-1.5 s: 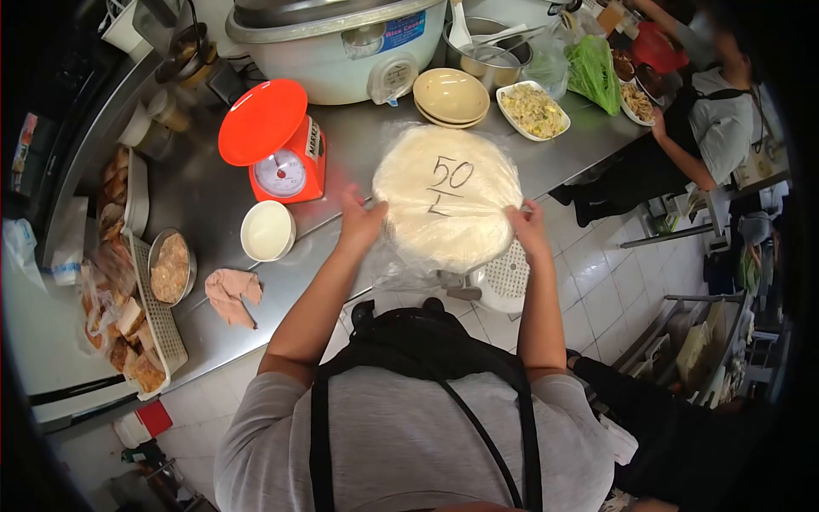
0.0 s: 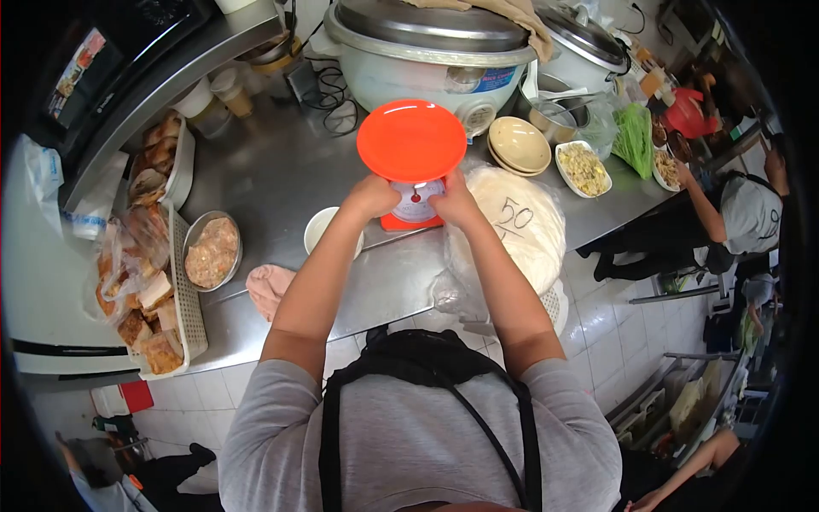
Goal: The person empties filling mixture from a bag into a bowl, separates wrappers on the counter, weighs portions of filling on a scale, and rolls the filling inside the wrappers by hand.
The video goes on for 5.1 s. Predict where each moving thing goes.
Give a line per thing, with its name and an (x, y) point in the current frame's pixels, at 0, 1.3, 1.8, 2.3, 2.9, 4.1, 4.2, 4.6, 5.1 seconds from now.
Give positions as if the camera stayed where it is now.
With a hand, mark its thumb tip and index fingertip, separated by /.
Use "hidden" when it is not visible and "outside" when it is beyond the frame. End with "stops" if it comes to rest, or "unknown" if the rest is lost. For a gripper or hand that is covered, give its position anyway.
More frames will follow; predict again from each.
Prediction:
small white bowl: (325, 232) (346, 185) (347, 176) stops
pink cloth: (267, 288) (267, 288) (284, 302) (293, 184) (326, 236) (422, 250) (421, 244) (434, 265) (434, 265)
left hand: (392, 193)/(400, 173) (323, 192)/(327, 177) (252, 237)/(260, 222) (203, 302)/(209, 301) (208, 288)/(204, 288) (435, 278)/(436, 252) (441, 271)/(443, 246) (470, 300)/(471, 289) (505, 290)/(509, 278)
right hand: (434, 197)/(438, 161) (387, 258)/(377, 244) (270, 310)/(253, 301) (272, 193)/(266, 176) (304, 243)/(302, 237) (485, 330)/(480, 310) (506, 320)/(508, 300) (527, 271)/(522, 267) (533, 267)/(527, 265)

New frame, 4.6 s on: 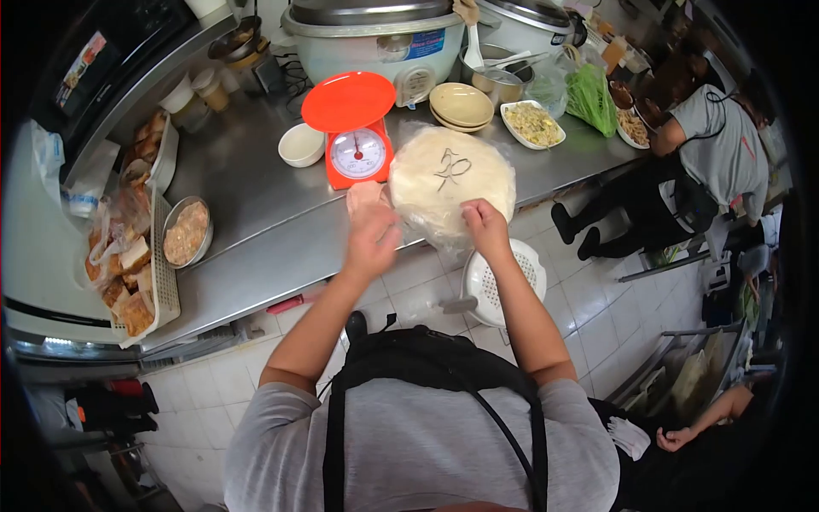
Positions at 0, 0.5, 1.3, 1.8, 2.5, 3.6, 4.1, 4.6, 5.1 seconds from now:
thin round wrapper: hidden hidden hidden hidden hidden (451, 123) (447, 188) (449, 176) (361, 100)
left hand: (399, 231)/(399, 219) (445, 229)/(448, 218) (448, 235)/(448, 204) (441, 216)/(444, 194) (443, 233)/(442, 214) (501, 26)/(522, 9) (427, 244)/(437, 228) (448, 208)/(441, 201) (319, 56)/(331, 64)
right hand: (466, 209)/(461, 207) (468, 201)/(463, 201) (468, 190)/(465, 190) (469, 191)/(467, 189) (481, 193)/(479, 194) (449, 241)/(466, 207) (488, 202)/(495, 196) (473, 184)/(471, 183) (430, 224)/(435, 187)

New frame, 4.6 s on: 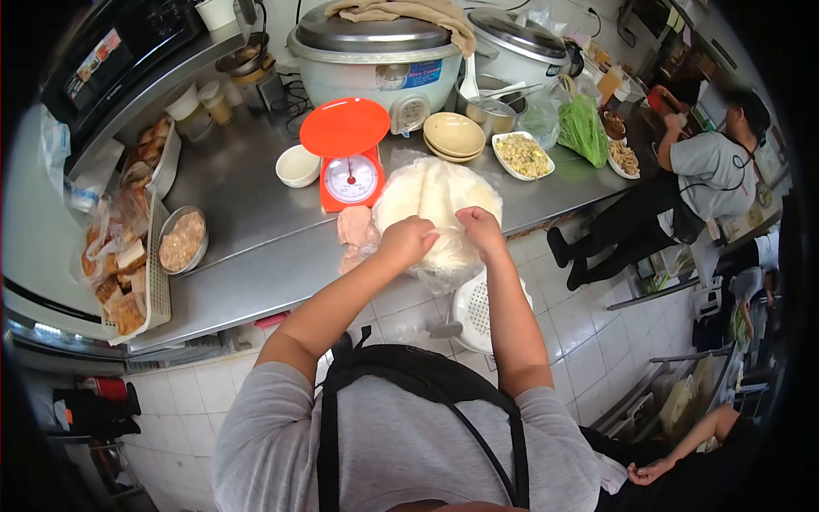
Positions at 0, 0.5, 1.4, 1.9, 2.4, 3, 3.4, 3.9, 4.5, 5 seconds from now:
thin round wrapper: (438, 205) (357, 128) (238, 219) (259, 266) stops
portion of minced filling: hidden hidden hidden hidden hidden hidden (184, 213) (260, 126) (336, 124) (344, 126)
left hand: (433, 236)/(428, 229) (318, 85)/(328, 93) (181, 248)/(182, 244) (222, 312)/(223, 308) (177, 267)/(188, 263) (179, 269)/(176, 259) (180, 271)/(179, 262) (176, 273)/(181, 270) stops
right hand: (459, 214)/(457, 213) (416, 251)/(423, 215) (252, 231)/(244, 223) (296, 281)/(285, 276) (175, 258)/(160, 234) (186, 259)/(173, 241) (180, 225)/(180, 212) (246, 127)/(259, 123) (335, 130)/(347, 112) (194, 222)/(200, 221)

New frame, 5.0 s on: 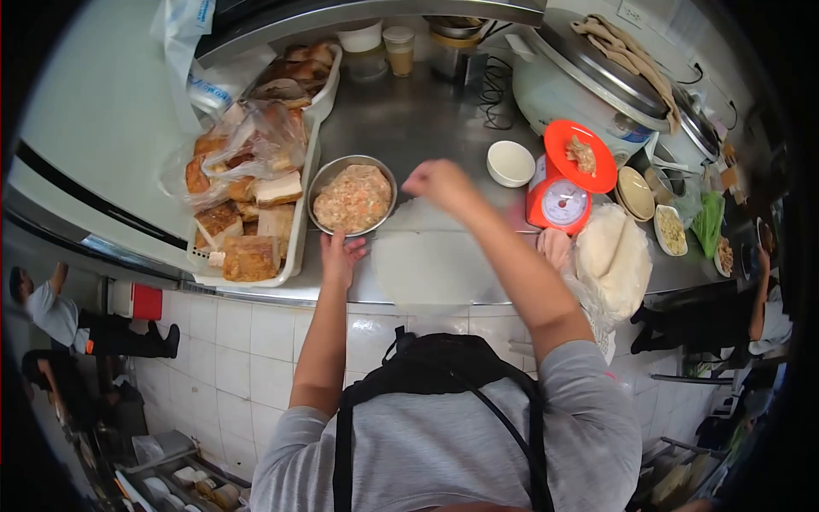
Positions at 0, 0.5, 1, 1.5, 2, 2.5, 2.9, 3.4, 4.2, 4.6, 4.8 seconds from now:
left hand: (339, 228)/(339, 228) (342, 228)/(337, 225) (339, 228)/(336, 226) (335, 228)/(338, 228) (340, 228)/(340, 227) (346, 230)/(340, 226) (345, 230)/(341, 224) (341, 228)/(340, 227) (338, 228)/(340, 227) (335, 235)/(337, 234) (421, 224)/(433, 224)
right hand: (411, 186)/(414, 185) (376, 197)/(373, 189) (560, 135)/(552, 122) (604, 155)/(605, 144) (469, 149)/(467, 140) (358, 206)/(360, 195) (368, 215)/(366, 206) (488, 120)/(485, 117) (608, 148)/(611, 136) (610, 134)/(606, 120) (526, 194)/(516, 165)

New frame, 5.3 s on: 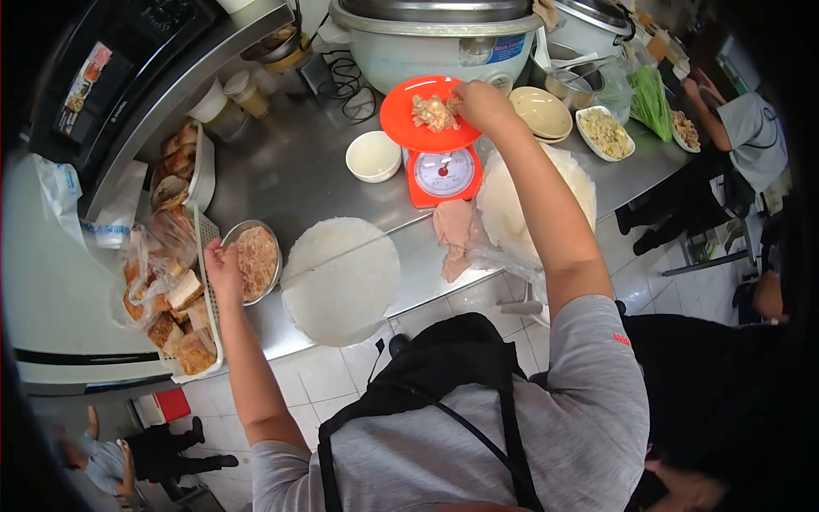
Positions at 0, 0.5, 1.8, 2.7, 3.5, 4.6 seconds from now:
portion of minced filling: (434, 113) (434, 113) (434, 113) (452, 96) (326, 291) (331, 288)
left hand: (231, 244)/(220, 237) (234, 252)/(215, 244) (317, 232)/(346, 225) (283, 293)/(269, 273) (317, 301)/(299, 278) (332, 294)/(324, 274)
right hand: (459, 102)/(458, 97) (456, 93)/(454, 92) (344, 245)/(344, 235) (444, 87)/(446, 76) (326, 278)/(322, 262) (335, 293)/(331, 274)

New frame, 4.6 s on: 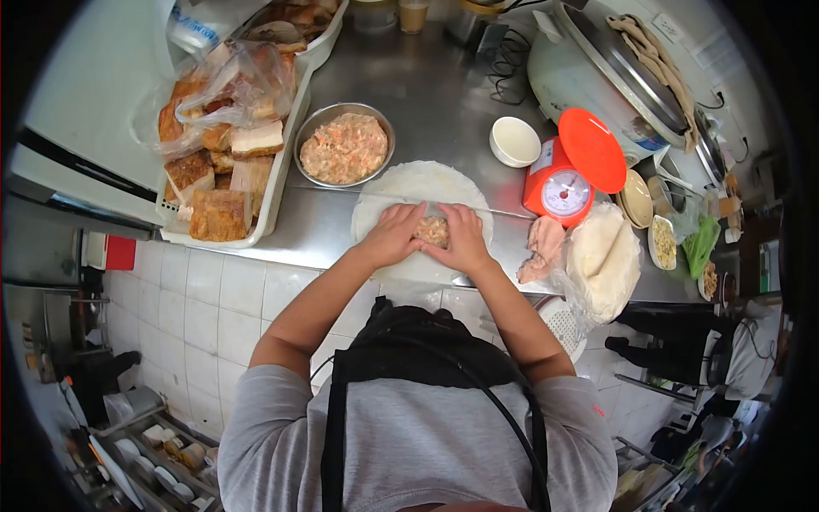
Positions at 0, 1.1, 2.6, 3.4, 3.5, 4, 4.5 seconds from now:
left hand: (418, 235)/(425, 212) (431, 241)/(439, 219) (455, 243)/(458, 231) (467, 245)/(473, 233) (468, 245)/(472, 233) (459, 246)/(464, 232) (413, 235)/(417, 212)
right hand: (428, 236)/(437, 218) (438, 241)/(443, 229) (459, 242)/(466, 228) (473, 247)/(478, 235) (476, 245)/(482, 233) (468, 250)/(472, 234) (424, 237)/(424, 218)

